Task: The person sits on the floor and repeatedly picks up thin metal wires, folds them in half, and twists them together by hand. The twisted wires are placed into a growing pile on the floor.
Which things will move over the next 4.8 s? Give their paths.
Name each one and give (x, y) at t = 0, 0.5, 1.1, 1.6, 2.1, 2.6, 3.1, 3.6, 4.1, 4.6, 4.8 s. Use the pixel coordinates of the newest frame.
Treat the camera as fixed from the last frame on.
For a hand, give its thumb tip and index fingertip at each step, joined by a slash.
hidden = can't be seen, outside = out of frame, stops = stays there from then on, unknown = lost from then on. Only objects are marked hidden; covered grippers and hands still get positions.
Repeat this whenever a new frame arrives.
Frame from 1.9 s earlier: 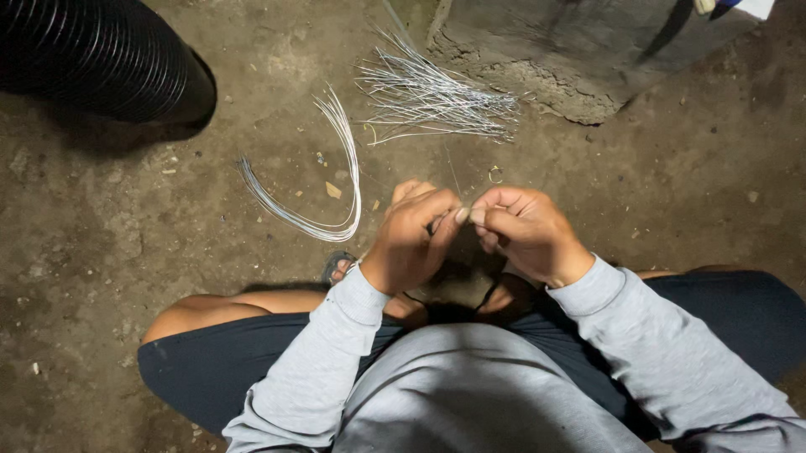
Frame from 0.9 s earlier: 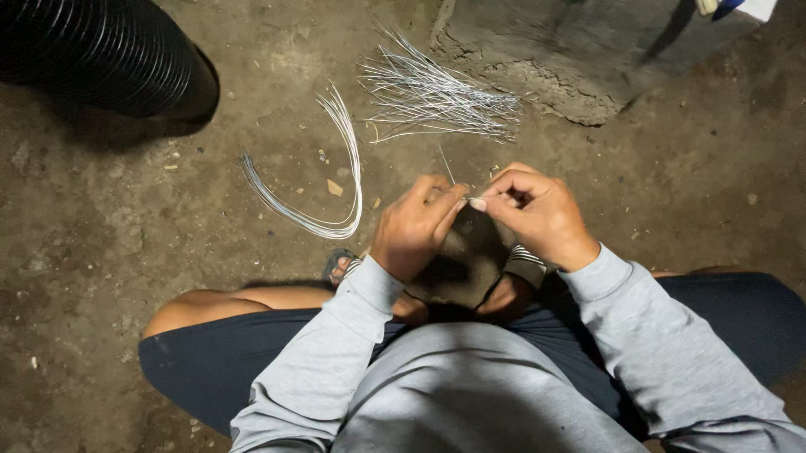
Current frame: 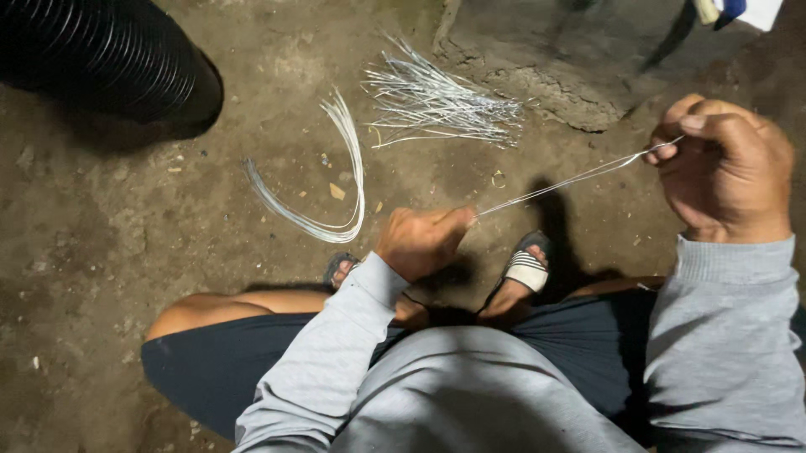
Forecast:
thin metal wire: (573, 180) (526, 135) hidden hidden hidden hidden hidden hidden hidden hidden hidden
thin metal wire: hidden hidden hidden hidden hidden hidden (452, 196) (481, 214) (432, 203) (392, 259) (396, 239)
left hand: (458, 227)/(467, 220) (372, 167)/(361, 154) (366, 248)/(358, 237) (363, 228)/(358, 222) (363, 227)/(361, 226) (364, 170)/(358, 179) (442, 206)/(445, 191) (334, 161)/(280, 128) (297, 153)/(305, 135) (351, 154)/(354, 135) (377, 161)/(378, 139)
right hand: (697, 123)/(688, 140) (610, 114)/(609, 115) (563, 124)/(577, 109) (457, 205)/(452, 191) (454, 209)/(451, 195) (456, 213)/(456, 196) (474, 162)/(466, 138) (513, 142)/(514, 117) (441, 206)/(428, 191) (421, 262)/(407, 254) (425, 212)/(420, 189)

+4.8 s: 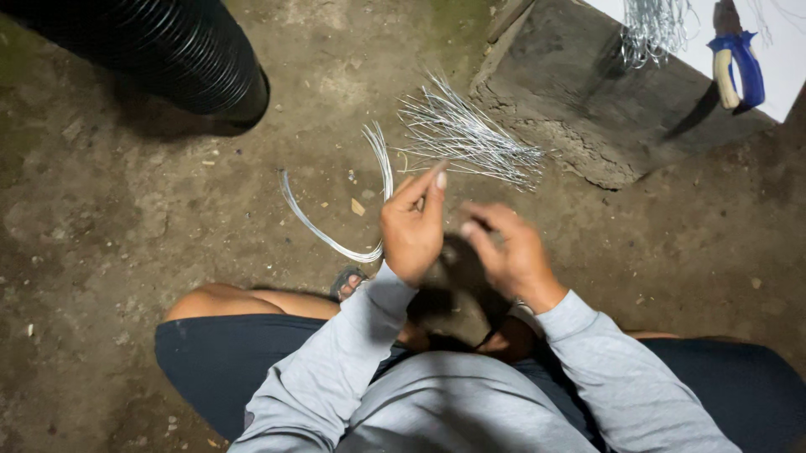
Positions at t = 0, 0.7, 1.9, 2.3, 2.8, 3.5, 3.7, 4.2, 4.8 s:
thin metal wire: (443, 252) (483, 226) (429, 207) (436, 204) (434, 203) (481, 168) (472, 166) (468, 208) (475, 205)
left hand: (440, 178)/(443, 159) (481, 210)/(487, 191) (331, 142)/(347, 129) (302, 141)/(318, 135) (295, 144)/(310, 137) (428, 161)/(400, 148) (504, 217)/(498, 198) (489, 219)/(492, 212) (489, 215)/(489, 215)
right hand: (468, 233)/(467, 211) (498, 200)/(501, 182) (490, 233)/(495, 226) (536, 229)/(541, 220) (550, 233)/(551, 226) (533, 208)/(530, 207) (525, 212)/(523, 213) (498, 224)/(496, 225) (505, 224)/(496, 226)

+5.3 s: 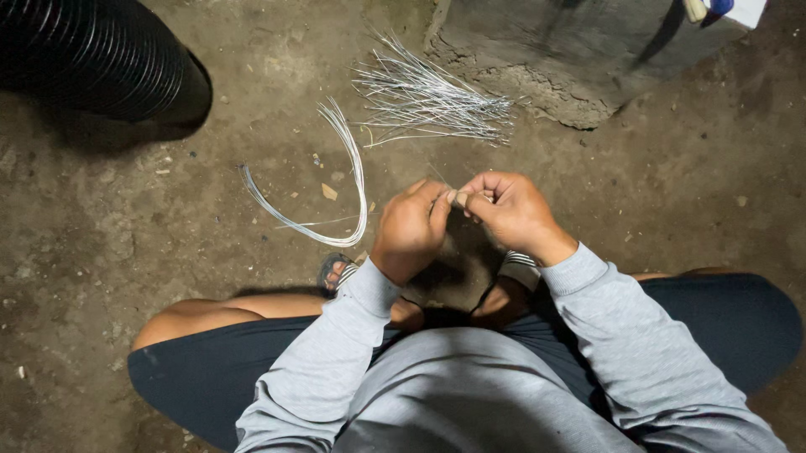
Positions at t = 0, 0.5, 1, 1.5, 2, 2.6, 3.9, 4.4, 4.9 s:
thin metal wire: (443, 189) (449, 193) (459, 197) (456, 197) (456, 188) (456, 188) (525, 188) (597, 161) (473, 199)
left hand: (448, 195)/(448, 195) (455, 199)/(453, 217) (459, 210)/(457, 205) (459, 214)/(461, 229) (460, 205)/(455, 206) (458, 213)/(453, 224) (465, 216)/(456, 218) (465, 216)/(462, 206) (473, 206)/(480, 179)
right hand: (462, 198)/(460, 203) (473, 218)/(476, 213) (481, 205)/(472, 212) (477, 230)/(481, 227) (485, 201)/(475, 209) (478, 215)/(477, 212) (612, 163)/(609, 172) (709, 128)/(718, 159) (491, 199)/(489, 195)

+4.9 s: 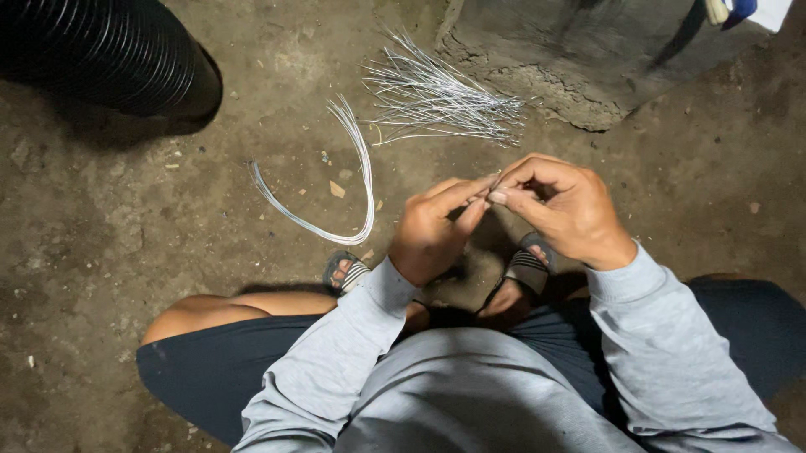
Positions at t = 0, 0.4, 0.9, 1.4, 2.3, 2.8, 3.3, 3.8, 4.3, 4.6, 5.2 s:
thin metal wire: (485, 196) (480, 193) (471, 189) (486, 65) hidden hidden hidden hidden hidden hidden hidden
thin metal wire: hidden hidden hidden hidden hidden hidden hidden (480, 213) (483, 224) (441, 248) (405, 280)
left hand: (485, 203)/(493, 176) (476, 197)/(477, 185) (450, 182)/(446, 163) (372, 228)/(362, 222) (368, 224)/(366, 226) (371, 214)/(372, 215) (361, 171)/(355, 172) (464, 233)/(478, 216) (317, 163)/(294, 145) (292, 154)/(297, 137) (336, 150)/(345, 133)
right hand: (503, 196)/(500, 193) (481, 200)/(486, 200) (491, 179)/(489, 182) (587, 99)/(586, 101) (451, 234)/(449, 214) (456, 236)/(451, 214) (451, 231)/(451, 214) (483, 165)/(474, 151) (504, 156)/(503, 139) (476, 182)/(471, 165) (432, 277)/(421, 277)

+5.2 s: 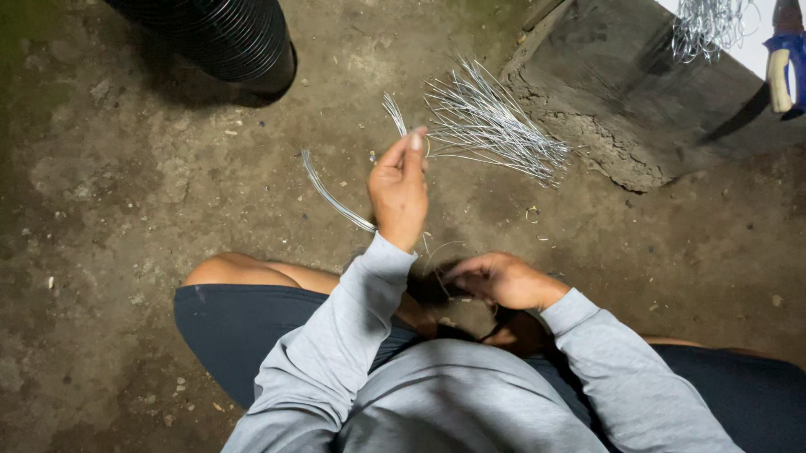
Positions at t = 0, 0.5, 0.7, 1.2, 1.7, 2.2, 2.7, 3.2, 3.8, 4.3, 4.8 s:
thin metal wire: (441, 279) (487, 207) (501, 204) (470, 211) (440, 201) (415, 188) (415, 187) (484, 154) (491, 196) (496, 198) (506, 205)
left hand: (413, 143)/(422, 131) (490, 188)/(493, 177) (500, 196)/(502, 185) (463, 166)/(476, 160) (397, 131)/(411, 124) (299, 122)/(313, 127) (277, 126)/(291, 123) (457, 167)/(454, 162) (510, 213)/(514, 211) (509, 207)/(510, 206) (506, 217)/(498, 219)
right hand: (463, 285)/(451, 282) (516, 194)/(523, 167) (514, 192)/(519, 170) (481, 220)/(489, 186) (471, 228)/(471, 226) (529, 228)/(532, 219) (545, 228)/(547, 222) (541, 206)/(540, 206) (517, 223)/(514, 224) (525, 218)/(517, 222) (518, 221)/(516, 221)

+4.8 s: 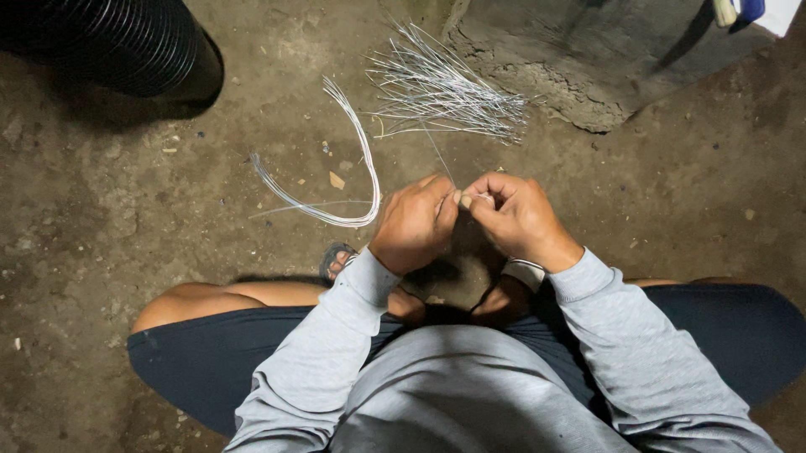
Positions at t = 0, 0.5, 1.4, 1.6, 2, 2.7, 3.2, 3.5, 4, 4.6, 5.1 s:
thin metal wire: (452, 184) (453, 180) (456, 179) (462, 182) (460, 183) (458, 174) (492, 200) (553, 172) (538, 167) (541, 132) (461, 64)
left hand: (453, 197)/(446, 201) (452, 194)/(449, 198) (459, 199)/(454, 206) (466, 201)/(462, 201) (463, 204)/(456, 213) (464, 194)/(469, 173) (481, 211)/(483, 205) (468, 207)/(454, 211) (468, 205)/(464, 205) (393, 188)/(380, 188) (383, 232)/(380, 228)
right hand: (469, 198)/(467, 198) (476, 201)/(469, 199) (485, 212)/(481, 198) (486, 200)/(479, 205) (477, 206)/(479, 203) (486, 196)/(488, 198) (526, 199)/(533, 205) (642, 140)/(641, 159) (634, 123)/(627, 133) (611, 106)/(610, 112) (578, 115)/(599, 107)

